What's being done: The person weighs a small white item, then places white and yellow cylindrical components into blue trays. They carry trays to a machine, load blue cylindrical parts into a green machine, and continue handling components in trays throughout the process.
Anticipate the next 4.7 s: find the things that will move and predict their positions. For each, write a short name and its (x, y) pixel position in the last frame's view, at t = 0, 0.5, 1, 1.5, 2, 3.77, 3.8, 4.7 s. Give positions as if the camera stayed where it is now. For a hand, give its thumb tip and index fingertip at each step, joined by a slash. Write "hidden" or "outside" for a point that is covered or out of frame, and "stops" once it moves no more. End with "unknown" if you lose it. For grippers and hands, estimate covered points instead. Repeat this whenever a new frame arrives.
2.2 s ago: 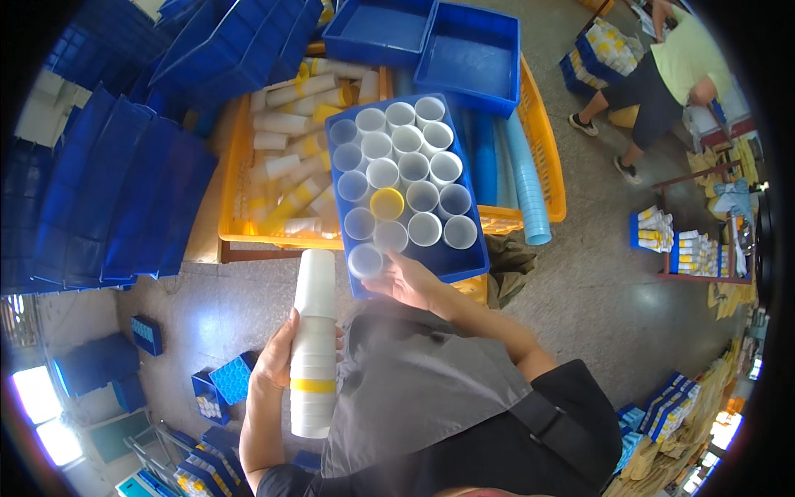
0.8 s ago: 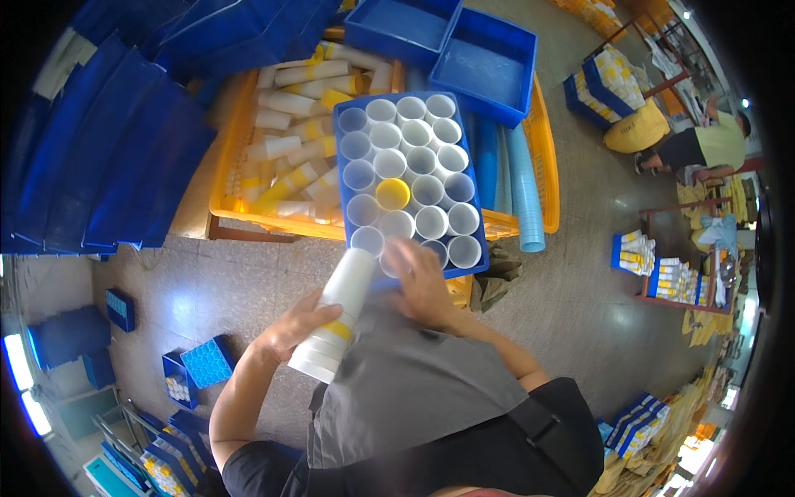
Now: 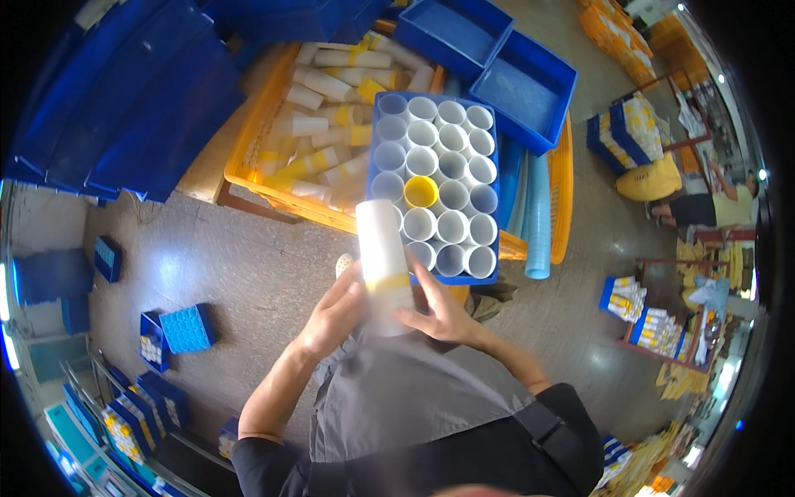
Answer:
stack of white cups with a yellow band: (385, 267) (482, 192) (452, 162) (364, 165) hidden hidden hidden hidden
blue tray of white cups with one yellow cup: (435, 186) (435, 186) (413, 191) (252, 299) (160, 329) (79, 279) (79, 279) (81, 293)
white plastic cup: (384, 236) (384, 236) (318, 215) (177, 304) (143, 372) (67, 303) (68, 303) (67, 310)
left hand: (349, 286)/(369, 269) (327, 267)/(334, 260) (357, 244)/(361, 234) (202, 327)/(208, 331) (166, 371)/(169, 372) (75, 295)/(79, 298) (75, 296)/(79, 299) (77, 312)/(82, 320)
right hand: (397, 310)/(401, 256) (503, 229)/(511, 192) (467, 186)/(476, 167) (367, 161)/(377, 136) (137, 246)/(137, 244) (56, 130)/(60, 125) (55, 132)/(59, 127) (46, 271)/(50, 270)

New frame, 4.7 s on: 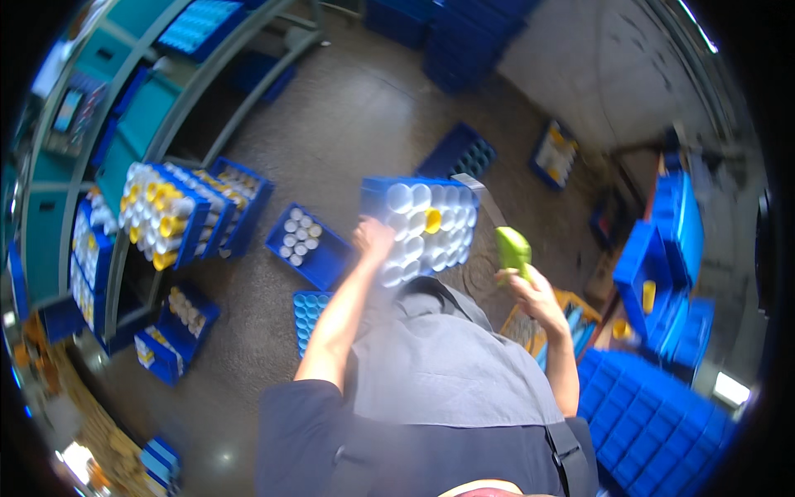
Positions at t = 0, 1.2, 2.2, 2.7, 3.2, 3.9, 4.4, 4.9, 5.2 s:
blue tray of white cups with one yellow cup: (420, 230) (466, 289) (476, 299) (465, 292) (453, 281) (444, 270) (433, 264) (397, 225) (347, 198)
green air blow gun: (512, 247) (552, 316) (521, 325) (497, 349) (529, 317) (511, 332) (496, 344) (468, 287) (462, 219)
white plastic cup: (399, 198) (423, 255) (455, 260) (441, 251) (403, 252) (397, 237) (399, 224) (351, 201) (294, 189)
left hand: (385, 226)/(367, 222) (413, 283)/(403, 275) (434, 286)/(421, 278) (424, 282)/(413, 279) (397, 286)/(383, 286) (392, 271)/(378, 269) (391, 255)/(382, 253) (349, 233)/(341, 236) (299, 214)/(289, 224)
right hand: (514, 276)/(506, 268) (552, 328)/(554, 328) (523, 343)/(529, 337) (502, 361)/(508, 355) (531, 329)/(536, 326) (513, 344)/(516, 340) (504, 357)/(508, 351) (479, 301)/(488, 294) (475, 239)/(484, 231)

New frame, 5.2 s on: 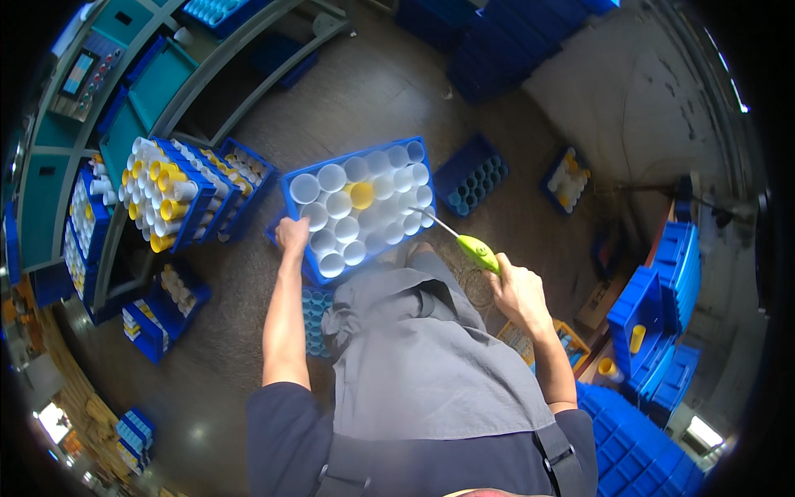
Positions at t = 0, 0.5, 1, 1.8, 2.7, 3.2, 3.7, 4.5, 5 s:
blue tray of white cups with one yellow cup: (359, 206) (291, 136) (188, 89) (158, 78) stops
blue tray of white cups with four yellow cups: (566, 179) (566, 179) (566, 179) (566, 179) (566, 179) (566, 179) (566, 179) (561, 176) (560, 195)
green air blow gun: (477, 252) (432, 78) (390, 55) (374, 55) (487, 281) (442, 390) (538, 297) (571, 280) (579, 229)
white plastic cup: (304, 189) (231, 170) (176, 169) hidden hidden hidden hidden hidden hidden
left hand: (307, 216)/(295, 224) (242, 185)/(236, 202) (194, 158)/(202, 158) (208, 86)/(218, 93) (471, 148)/(461, 151) (491, 198)/(483, 197) (543, 205)/(536, 209) (544, 177)/(539, 180) (541, 184)/(534, 162)
right hand: (487, 275)/(496, 267) (445, 87)/(455, 84) (401, 61)/(406, 61) (375, 64)/(390, 51) (472, 276)/(486, 273) (432, 383)/(437, 383) (535, 295)/(531, 294) (570, 274)/(569, 282) (581, 235)/(578, 240)

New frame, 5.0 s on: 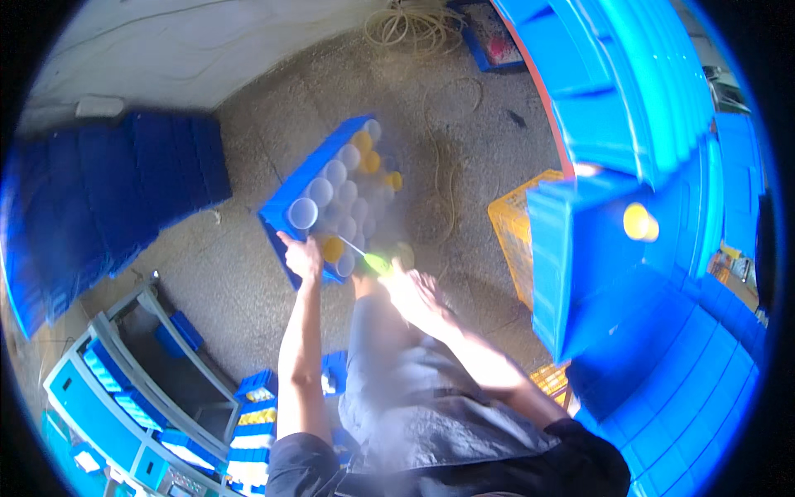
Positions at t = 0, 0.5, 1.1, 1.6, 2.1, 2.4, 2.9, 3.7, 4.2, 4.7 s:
blue tray of white cups with four yellow cups: (335, 199) (391, 324) (394, 387) (387, 395) (379, 398) (373, 398) (358, 396) (347, 388) (330, 395) (313, 403)
green air blow gun: (378, 265) (464, 329) (482, 384) (441, 424) (402, 454) (416, 452) (435, 415) (459, 387) (412, 444) (394, 457)
left hand: (309, 235)/(276, 234) (349, 342)/(321, 331) (355, 409)/(340, 398) (356, 411)/(326, 403) (353, 412)/(325, 405) (347, 412)/(323, 404) (340, 416)/(330, 408) (331, 412)/(335, 410) (321, 411)/(321, 406) (314, 416)/(317, 411)
right hand: (385, 282)/(396, 267) (467, 343)/(480, 333) (480, 397)/(493, 380) (445, 435)/(453, 417) (410, 460)/(418, 450) (423, 459)/(432, 447) (441, 425)/(451, 410) (459, 400)/(470, 382) (418, 454)/(425, 437) (408, 463)/(408, 456)

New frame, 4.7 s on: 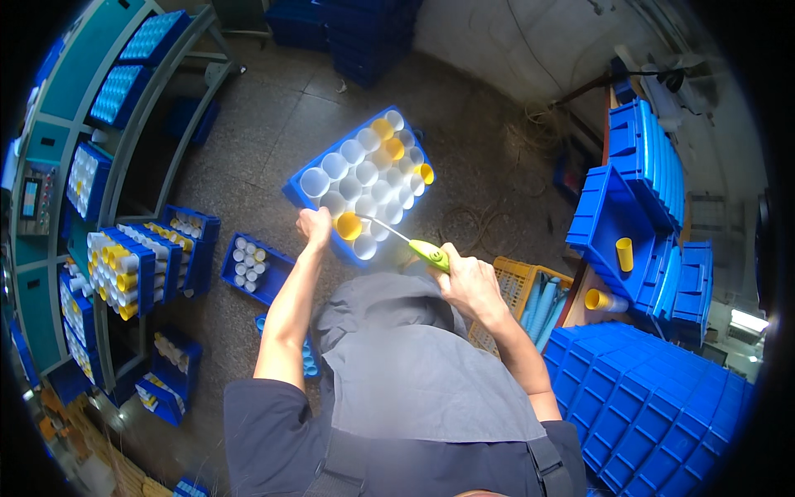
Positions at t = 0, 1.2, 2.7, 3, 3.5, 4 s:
blue tray of white cups with four yellow cups: (360, 184) (282, 216) (79, 257) (83, 248) (61, 233) (61, 233)
left hand: (321, 210)/(318, 216) (268, 292)/(269, 293) (80, 286)/(94, 289) (87, 265)/(97, 277) (53, 203)/(46, 220) (61, 196)/(60, 198)
right hand: (436, 272)/(445, 261) (665, 230)/(679, 212) (126, 94)/(129, 95) (117, 107)/(121, 107) (110, 109)/(115, 108) (112, 114)/(120, 113)

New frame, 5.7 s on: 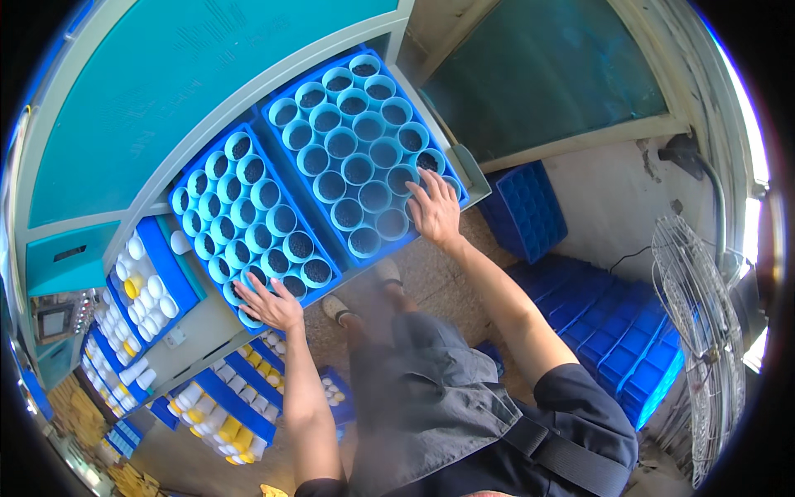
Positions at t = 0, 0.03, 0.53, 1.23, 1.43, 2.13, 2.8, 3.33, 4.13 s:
left hand: (272, 278)/(245, 273) (272, 278)/(247, 272) (275, 281)/(260, 277) (278, 280)/(261, 273) (284, 280)/(263, 273) (283, 281)/(264, 273) (283, 279)/(264, 272) (303, 324)/(273, 317) (203, 415)/(191, 417)
right hand: (412, 202)/(411, 183) (414, 203)/(411, 184) (422, 205)/(414, 187) (426, 203)/(419, 188) (428, 202)/(420, 185) (432, 201)/(422, 183) (429, 201)/(419, 183) (373, 211)/(365, 189) (86, 320)/(70, 304)

